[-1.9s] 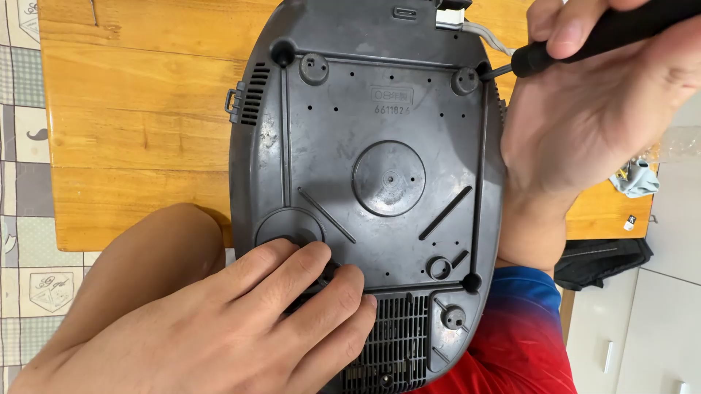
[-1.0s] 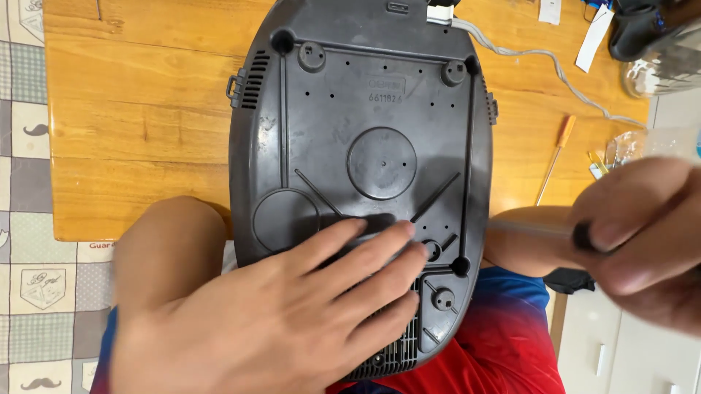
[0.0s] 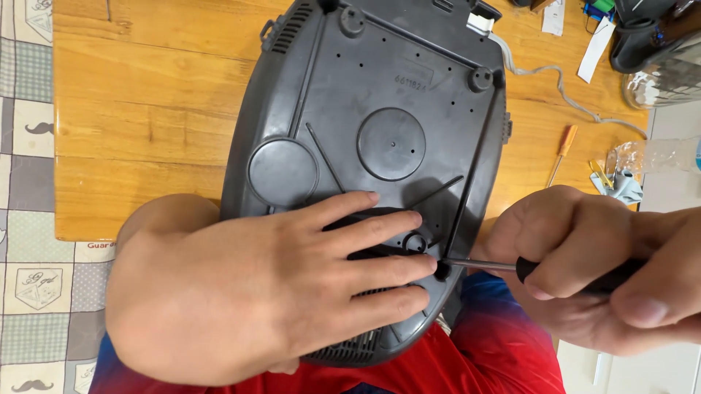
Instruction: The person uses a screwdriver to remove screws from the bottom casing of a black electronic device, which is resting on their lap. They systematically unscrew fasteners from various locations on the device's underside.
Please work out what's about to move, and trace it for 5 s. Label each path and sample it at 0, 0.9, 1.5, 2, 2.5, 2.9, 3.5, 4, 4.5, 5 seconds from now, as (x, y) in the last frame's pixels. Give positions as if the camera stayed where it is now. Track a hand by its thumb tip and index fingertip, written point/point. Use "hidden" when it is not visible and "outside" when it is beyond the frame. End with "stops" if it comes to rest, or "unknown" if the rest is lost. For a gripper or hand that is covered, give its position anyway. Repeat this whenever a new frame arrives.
black plastic appliance: (367, 166) (368, 154) (371, 131) stops
black-handled screwdriver: (570, 276) (493, 323) (510, 290) (514, 281) (514, 282) (514, 286) (514, 286) (516, 285) (514, 288) (523, 298)
left hand: (355, 321)/(411, 298) (379, 345)/(408, 314) (361, 312)/(417, 284) (366, 301)/(414, 276) (358, 297)/(408, 274) (364, 300)/(415, 277) (361, 296)/(417, 274) (349, 295)/(424, 269) (364, 299)/(422, 274) (371, 298)/(421, 267)
right hand: outside/(623, 314) (507, 369)/(528, 363) (530, 323)/(562, 344) (532, 316)/(562, 325) (542, 301)/(567, 328) (552, 346)/(560, 335) (549, 341)/(560, 331) (553, 347)/(561, 330) (556, 352)/(559, 331) (575, 371)/(564, 348)

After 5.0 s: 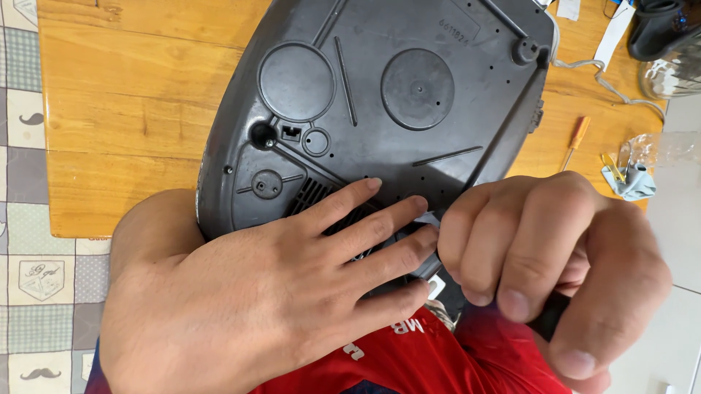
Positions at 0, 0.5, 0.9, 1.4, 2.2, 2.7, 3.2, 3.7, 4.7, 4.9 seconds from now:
black-handled screwdriver: (531, 306) (524, 305) (524, 303) (522, 304) (515, 311) (526, 306) stops
left hand: (369, 299)/(422, 267) (364, 301)/(422, 274) (336, 287)/(416, 267) (358, 305)/(408, 281) (353, 299)/(413, 278) (340, 298)/(420, 269) (334, 296)/(422, 271) (331, 298)/(424, 269) (326, 296)/(418, 262) (349, 298)/(416, 273)
right hand: (587, 389)/(575, 362) (621, 386)/(577, 379) (621, 385)/(583, 365) (621, 388)/(583, 373) (590, 371)/outside (613, 368)/(616, 392) (653, 357)/(605, 388) (667, 352)/(603, 392) (651, 377)/(599, 389) (662, 336)/(603, 382)

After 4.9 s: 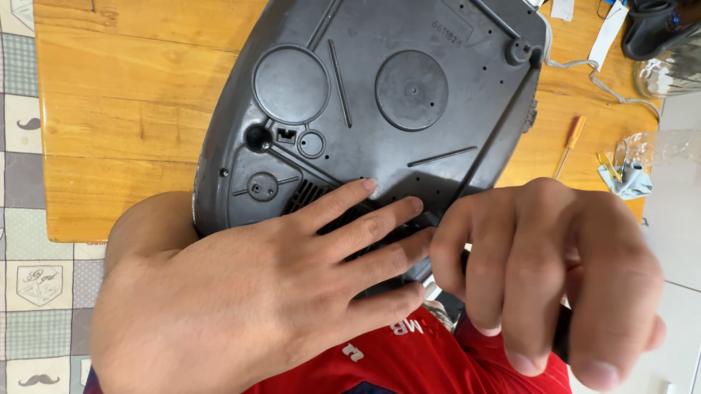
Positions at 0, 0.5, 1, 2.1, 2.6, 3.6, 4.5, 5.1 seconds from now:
left hand: (346, 298)/(412, 273) (388, 318)/(405, 289) (269, 292)/(401, 271) (353, 306)/(407, 288) (330, 294)/(407, 275) (354, 301)/(404, 276) (232, 290)/(398, 253) (263, 282)/(397, 249)
right hand: (655, 333)/(598, 380) (665, 332)/(601, 381) (696, 367)/(611, 375) outside/(601, 385) outside/(607, 387) (639, 391)/(596, 380) (623, 361)/(598, 387) (626, 354)/(599, 379)

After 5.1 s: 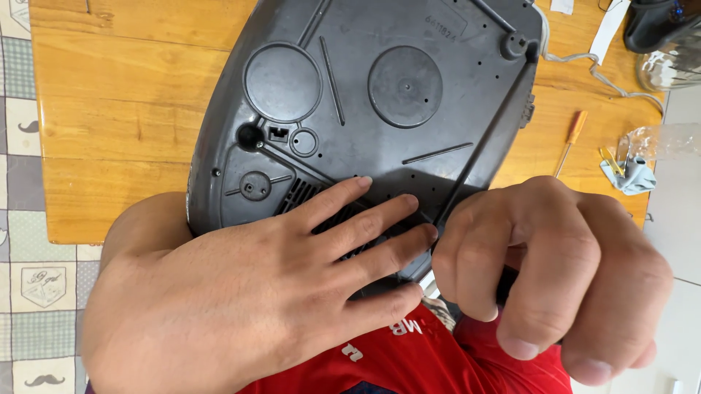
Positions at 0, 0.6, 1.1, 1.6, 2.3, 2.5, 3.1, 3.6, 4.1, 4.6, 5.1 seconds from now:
black-handled screwdriver: (508, 291) (504, 290) (508, 291) (524, 301) (507, 301) (499, 298) (506, 295) (507, 283) (505, 286) (504, 293) (502, 297)
left hand: (260, 282)/(393, 248) (298, 293)/(407, 262) (308, 291)/(398, 267) (295, 290)/(396, 258) (317, 292)/(405, 262) (277, 308)/(399, 254) (343, 292)/(403, 275) (354, 305)/(419, 282) (345, 294)/(402, 278) (321, 297)/(400, 277) (301, 290)/(392, 275)
right hand: (621, 353)/(595, 378) (626, 347)/(586, 369) (638, 353)/(589, 378) (577, 362)/(588, 378) (606, 371)/(573, 379) (622, 344)/(570, 386) (465, 330)/(525, 337) (431, 291)/(482, 301) (443, 285)/(500, 320) (448, 282)/(473, 284) (445, 301)/(543, 324)

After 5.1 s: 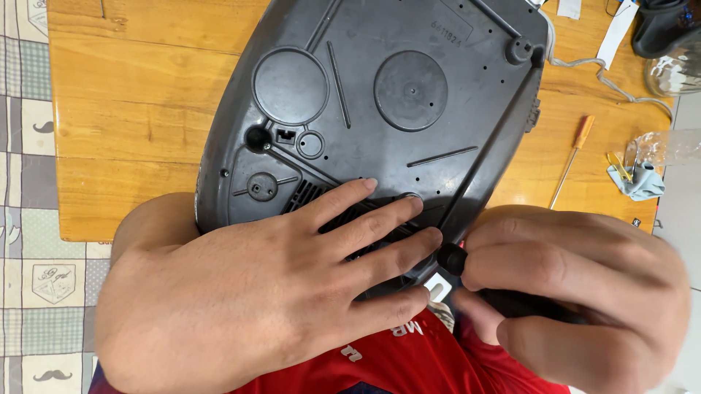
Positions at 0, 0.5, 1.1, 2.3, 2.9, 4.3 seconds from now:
left hand: (309, 290)/(401, 277) (306, 291)/(400, 274) (302, 284)/(399, 275) (340, 303)/(423, 281) (314, 289)/(414, 273) (315, 295)/(422, 279)
right hand: (455, 303)/(554, 329) (452, 280)/(559, 325) (513, 305)/(469, 297) (433, 298)/(467, 286) (488, 263)/(470, 293) (443, 270)/(467, 291)

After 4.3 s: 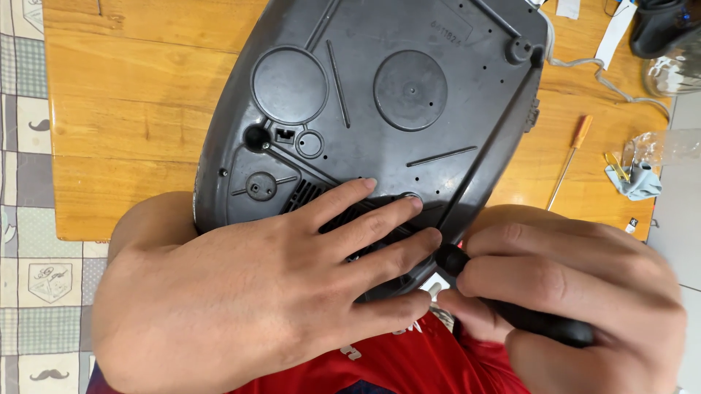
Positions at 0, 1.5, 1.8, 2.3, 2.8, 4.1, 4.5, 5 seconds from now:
left hand: (316, 298)/(423, 282) (361, 301)/(423, 287) (347, 300)/(420, 285) (338, 295)/(421, 281) (327, 295)/(420, 282) (335, 303)/(421, 282) (333, 294)/(419, 281) (351, 298)/(418, 284)
right hand: (444, 273)/(468, 294) (437, 290)/(478, 294) (471, 292)/(467, 298) (459, 288)/(466, 293) (443, 289)/(471, 282) (463, 278)/(486, 309) (461, 286)/(474, 291) (455, 296)/(538, 345)

